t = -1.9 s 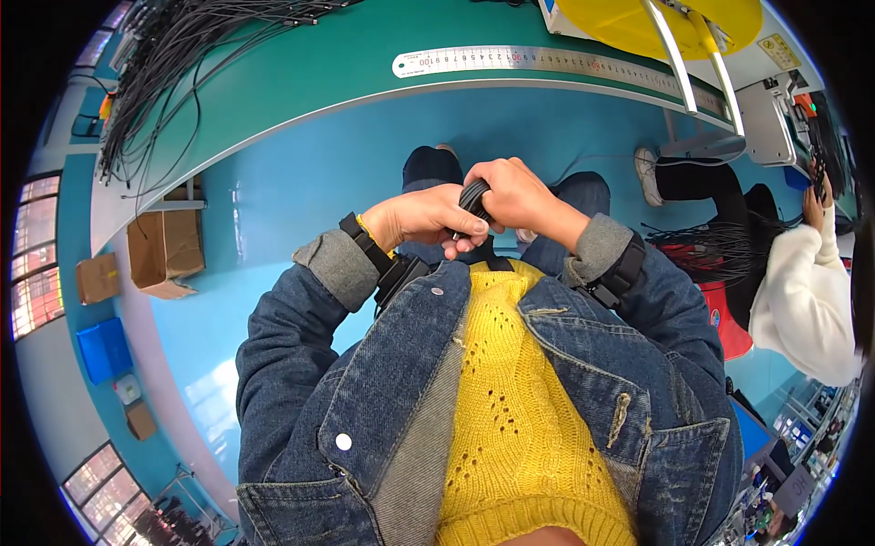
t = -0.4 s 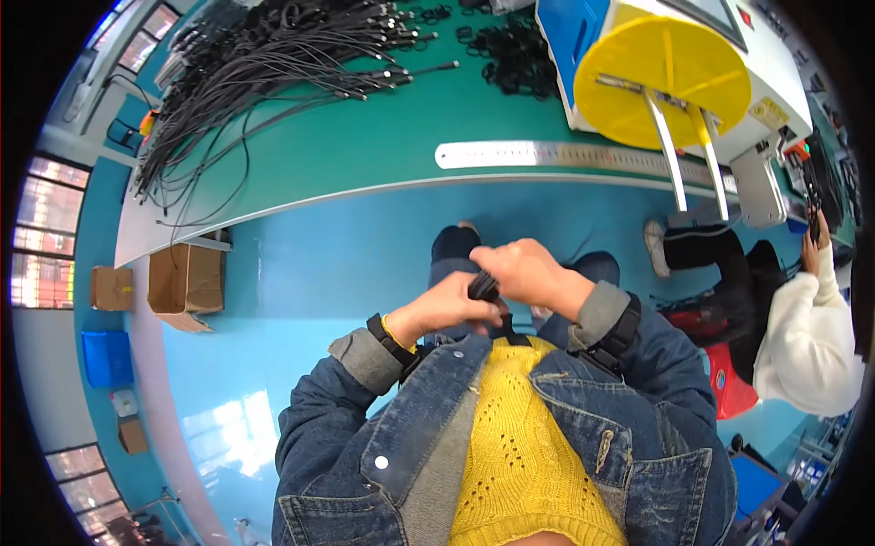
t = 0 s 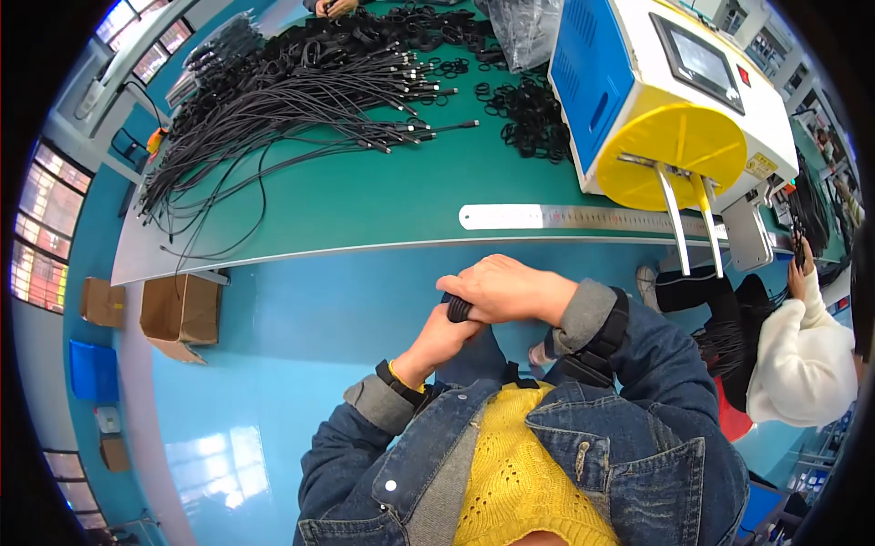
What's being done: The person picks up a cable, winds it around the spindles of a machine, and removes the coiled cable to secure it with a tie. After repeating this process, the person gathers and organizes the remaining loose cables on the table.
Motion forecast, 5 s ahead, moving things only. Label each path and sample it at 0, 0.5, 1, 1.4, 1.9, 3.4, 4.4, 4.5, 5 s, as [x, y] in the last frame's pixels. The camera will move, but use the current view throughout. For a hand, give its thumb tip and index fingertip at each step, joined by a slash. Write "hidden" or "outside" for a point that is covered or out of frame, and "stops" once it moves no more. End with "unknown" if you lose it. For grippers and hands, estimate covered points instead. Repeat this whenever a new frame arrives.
black cable: [458, 307] [391, 301] [392, 231] [440, 263] [526, 314] [323, 97] hidden hidden hidden
black cable: hidden hidden hidden hidden hidden hidden [282, 166] [281, 143] [127, 49]
black elastic tie: hidden [446, 100] [438, 197] [480, 278] [538, 300] hidden hidden hidden hidden
left hand: [484, 318]/[481, 318] [416, 299]/[414, 308] [417, 228]/[423, 235] [470, 269]/[470, 275] [543, 335]/[533, 336] [334, 120]/[331, 129] [259, 168]/[258, 173] [250, 148]/[253, 154] [110, 80]/[131, 59]
right hand: [473, 302]/[457, 286] [451, 103]/[455, 100] [439, 202]/[435, 210] [504, 291]/[491, 294] [547, 325]/[533, 285] [522, 333]/[524, 327] [525, 337]/[526, 334] [526, 337]/[526, 333] [510, 318]/[513, 285]

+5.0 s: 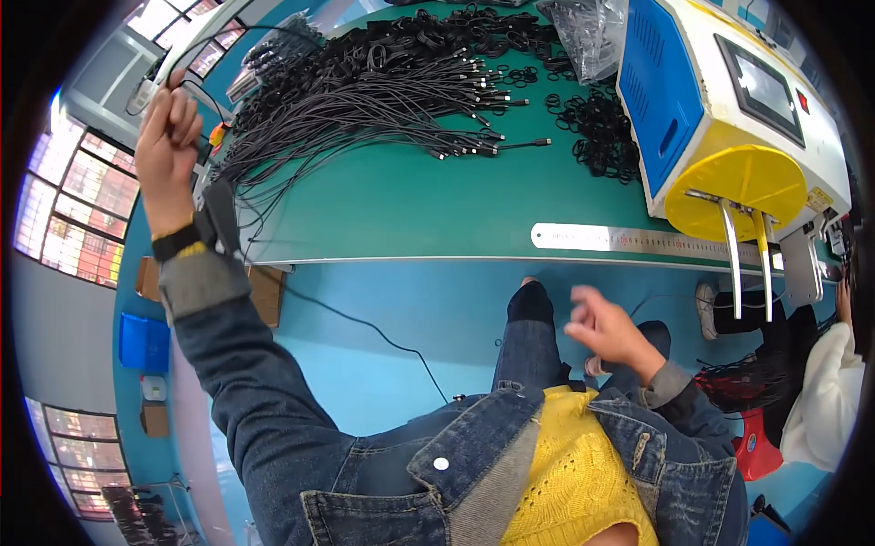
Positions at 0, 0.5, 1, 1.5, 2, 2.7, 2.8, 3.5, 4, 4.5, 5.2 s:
black cable: [185, 61] [426, 337] [625, 341] [761, 290] [730, 201] [725, 218] [733, 227] [750, 259] [752, 251] [755, 258] [742, 253]
left hand: [170, 91]/[191, 71] [296, 374]/[309, 357] [605, 357]/[614, 327] [729, 293]/[734, 276] [712, 215]/[714, 203] [706, 225]/[712, 208] [712, 237]/[720, 220] [724, 280]/[744, 259] [740, 297]/[762, 281] [748, 321]/[763, 293] [725, 281]/[734, 268]
right hand: [571, 334]/[577, 302] [537, 315]/[536, 300] [650, 351]/[655, 340] [773, 315]/[787, 303] [742, 223]/[746, 225] [695, 345]/[691, 346] [693, 344]/[688, 346] [688, 340]/[684, 343] [741, 292]/[756, 274] [745, 290]/[754, 283] [719, 293]/[717, 288]

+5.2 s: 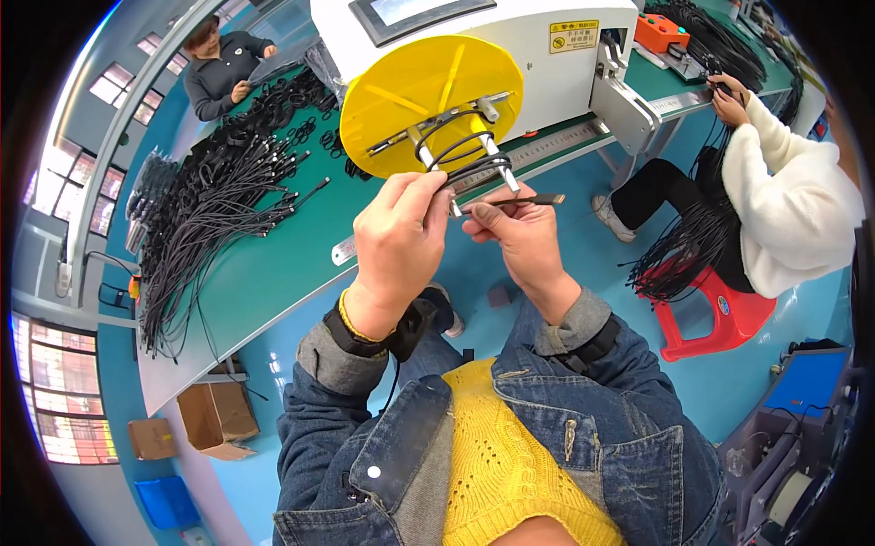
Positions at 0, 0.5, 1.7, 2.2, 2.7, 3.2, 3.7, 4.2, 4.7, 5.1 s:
black cable: [465, 157] [462, 167] [464, 173] [465, 155] [463, 161] [478, 161] [490, 163] [503, 179] [468, 291] [441, 315]
left hand: [449, 196]/[442, 179] [435, 199]/[432, 186] [431, 196]/[427, 186] [445, 198]/[440, 181] [466, 179]/[419, 123] [485, 182]/[434, 128] [487, 190]/[459, 154] [492, 207]/[473, 190] [466, 290]/[456, 280] [456, 319]/[459, 324]
right hand: [477, 207]/[479, 204] [458, 223]/[461, 222] [460, 219]/[462, 220] [505, 190]/[505, 187] [521, 181]/[506, 136] [475, 185]/[503, 99] [470, 185]/[494, 136] [490, 189]/[513, 158] [473, 273]/[474, 258] [448, 297]/[443, 285]

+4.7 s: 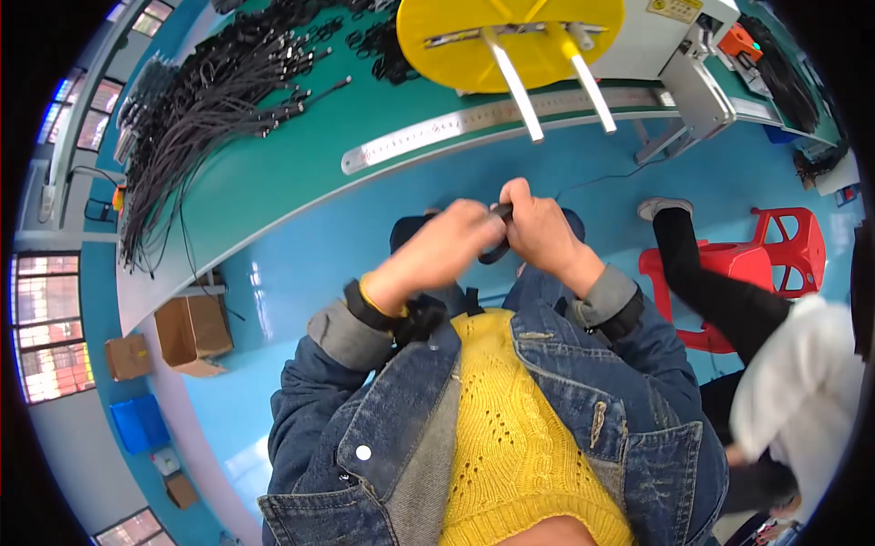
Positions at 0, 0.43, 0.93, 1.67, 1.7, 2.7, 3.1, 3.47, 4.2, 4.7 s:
black cable: [499, 229] [459, 250] [465, 245] hidden hidden [370, 74] [345, 85] [363, 86] [373, 92] [367, 120]
black elastic tie: hidden hidden hidden hidden hidden [401, 82] [415, 80] [406, 81] [411, 81] [399, 125]
left hand: [500, 229]/[490, 215] [478, 258]/[478, 263] [483, 256]/[478, 263] [434, 228]/[431, 222] [429, 225]/[426, 219] [394, 80]/[391, 89] [367, 86]/[364, 93] [387, 93]/[384, 99] [378, 98]/[371, 101] [396, 131]/[398, 134]
right hand: [505, 211]/[511, 195] [471, 231]/[468, 217] [473, 238]/[465, 222] [381, 213]/[402, 192] [376, 205]/[399, 185] [403, 77]/[405, 82] [412, 75]/[414, 82] [405, 76]/[405, 83] [416, 77]/[413, 84] [411, 111]/[404, 122]

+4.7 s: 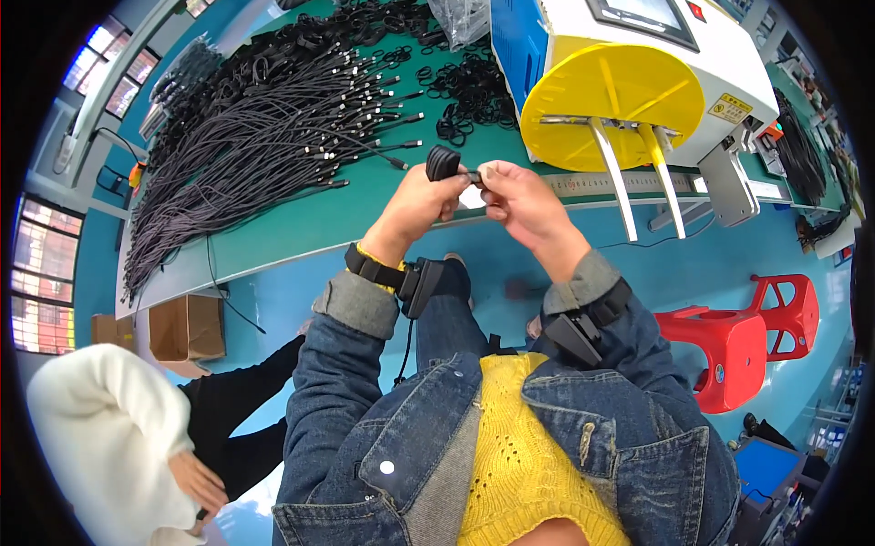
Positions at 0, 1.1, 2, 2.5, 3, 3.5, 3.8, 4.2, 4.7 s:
black cable: [442, 165] [478, 262] [309, 119] hidden hidden hidden hidden hidden hidden
black cable: hidden hidden hidden [261, 191] [200, 185] [372, 267] [419, 276] [618, 133] [595, 131]
left hand: [470, 183]/[468, 186] [499, 295]/[501, 274] [339, 135]/[335, 136] [264, 186]/[256, 186] [202, 186]/[202, 186] [432, 268]/[432, 261] [558, 326]/[555, 316] [592, 152]/[608, 135] [571, 154]/[587, 136]
right hand: [487, 166]/[479, 175] [512, 247]/[505, 245] [537, 308]/[543, 301] [516, 301]/[518, 295] [528, 309]/[528, 303] [575, 298]/[577, 259] [661, 288]/[664, 269] [660, 184]/[666, 174] [647, 159]/[648, 159]

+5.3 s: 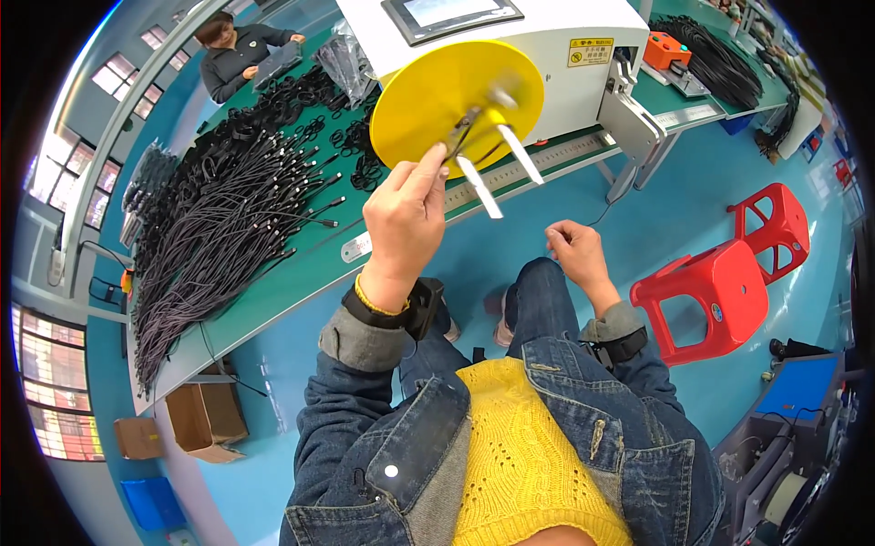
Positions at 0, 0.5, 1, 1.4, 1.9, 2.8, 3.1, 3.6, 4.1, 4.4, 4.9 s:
black cable: [458, 139] [478, 159] [498, 155] [493, 151] [489, 150] [495, 162] [494, 170] [511, 168] [511, 263] [465, 313] [466, 315]
left hand: [440, 174]/[439, 151] [459, 204]/[455, 173] [497, 193]/[491, 157] [499, 192]/[500, 164] [504, 193]/[505, 174] [490, 179]/[473, 142] [487, 188]/[459, 128] [501, 189]/[487, 173] [511, 285]/[498, 271] [466, 272]/[481, 284] [484, 325]/[482, 334]
right hand: [550, 232]/[549, 236] [548, 244]/[546, 250] [536, 205]/[533, 204] [515, 189]/[523, 196] [513, 186]/[520, 194] [500, 178]/[519, 126] [498, 185]/[507, 112] [506, 175]/[522, 147] [511, 259]/[515, 244] [467, 282]/[467, 269] [460, 315]/[462, 298]

